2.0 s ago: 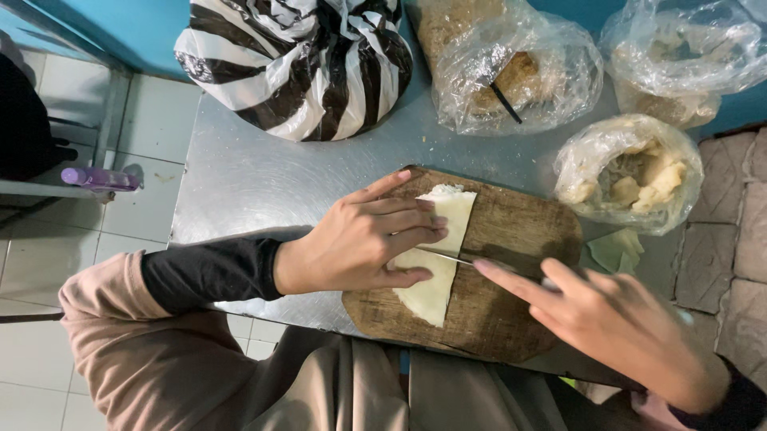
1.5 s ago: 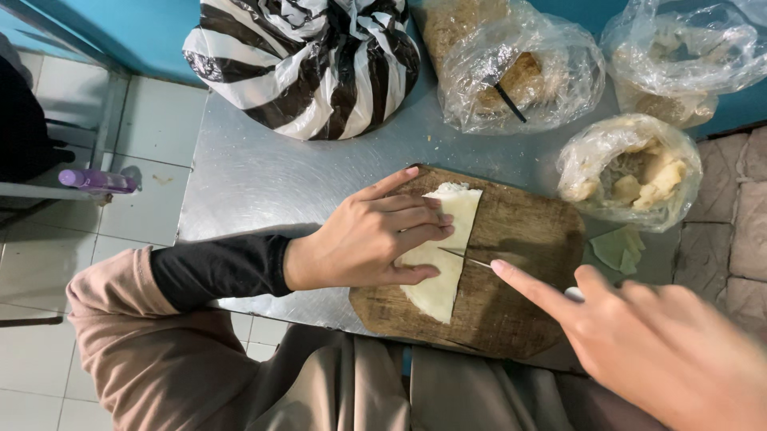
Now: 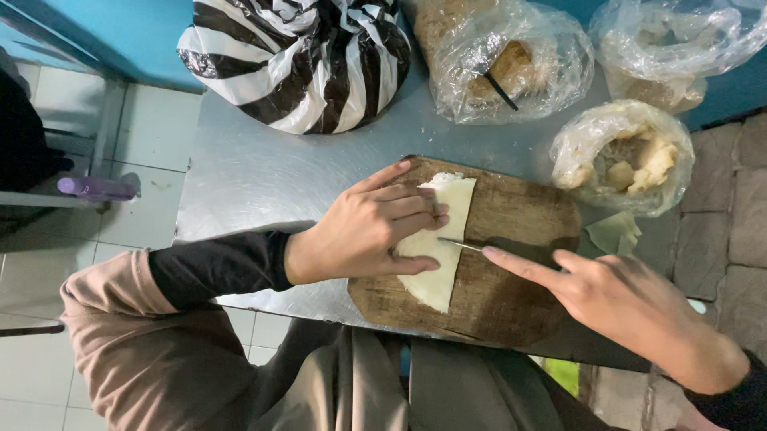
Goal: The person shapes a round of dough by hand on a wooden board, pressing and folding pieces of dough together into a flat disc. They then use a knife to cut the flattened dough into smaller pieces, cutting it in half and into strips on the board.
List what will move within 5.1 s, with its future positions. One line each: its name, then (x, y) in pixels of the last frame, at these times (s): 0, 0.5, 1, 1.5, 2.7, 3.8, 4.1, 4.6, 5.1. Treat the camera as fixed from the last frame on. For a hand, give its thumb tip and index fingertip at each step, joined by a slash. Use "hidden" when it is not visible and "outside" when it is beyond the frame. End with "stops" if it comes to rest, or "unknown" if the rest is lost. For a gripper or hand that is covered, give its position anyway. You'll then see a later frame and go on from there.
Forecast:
kitchen knife with pale handle: (539, 265) (546, 267) (541, 265) (531, 278) (546, 271) (531, 271) (532, 270) (532, 264) (549, 284)
right hand: (576, 274)/(498, 246) (592, 289)/(512, 251) (576, 279)/(495, 247) (583, 292)/(490, 255) (592, 296)/(503, 255) (570, 264)/(472, 251) (567, 270)/(475, 243) (559, 271)/(470, 244) (596, 307)/(513, 261)

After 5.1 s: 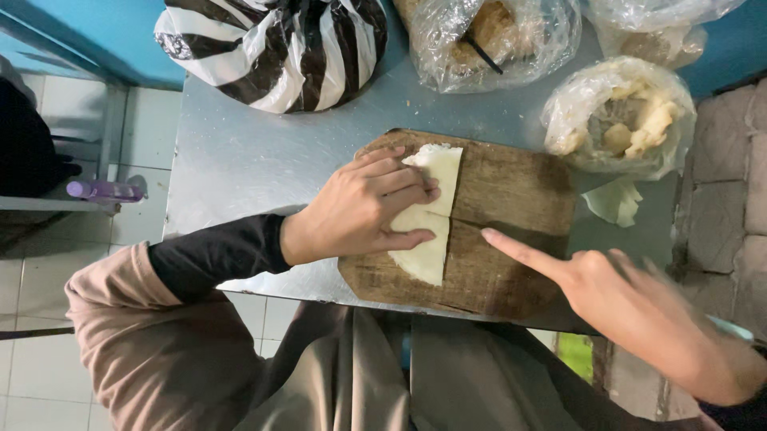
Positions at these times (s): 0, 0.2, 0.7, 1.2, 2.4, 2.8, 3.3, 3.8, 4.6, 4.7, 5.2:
kitchen knife with pale handle: (545, 251) (549, 250) (492, 218) (480, 206) (466, 208) (466, 210) (468, 216) (463, 211) (474, 221) (465, 217) (465, 217)
right hand: (594, 272)/(507, 230) (582, 267)/(495, 232) (518, 234)/(435, 202) (513, 202)/(428, 208) (498, 217)/(423, 207) (495, 224)/(414, 205) (505, 221)/(419, 214) (495, 228)/(415, 204) (520, 226)/(436, 215) (504, 235)/(428, 210) (498, 235)/(416, 206)

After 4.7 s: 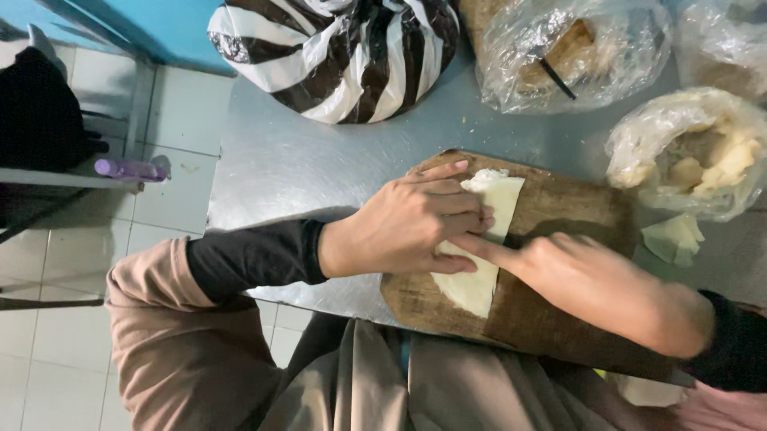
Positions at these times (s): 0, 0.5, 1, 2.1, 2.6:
right hand: (553, 265)/(474, 232) (548, 265)/(464, 228) (557, 273)/(478, 231) (570, 277)/(485, 233) (605, 291)/(507, 245)

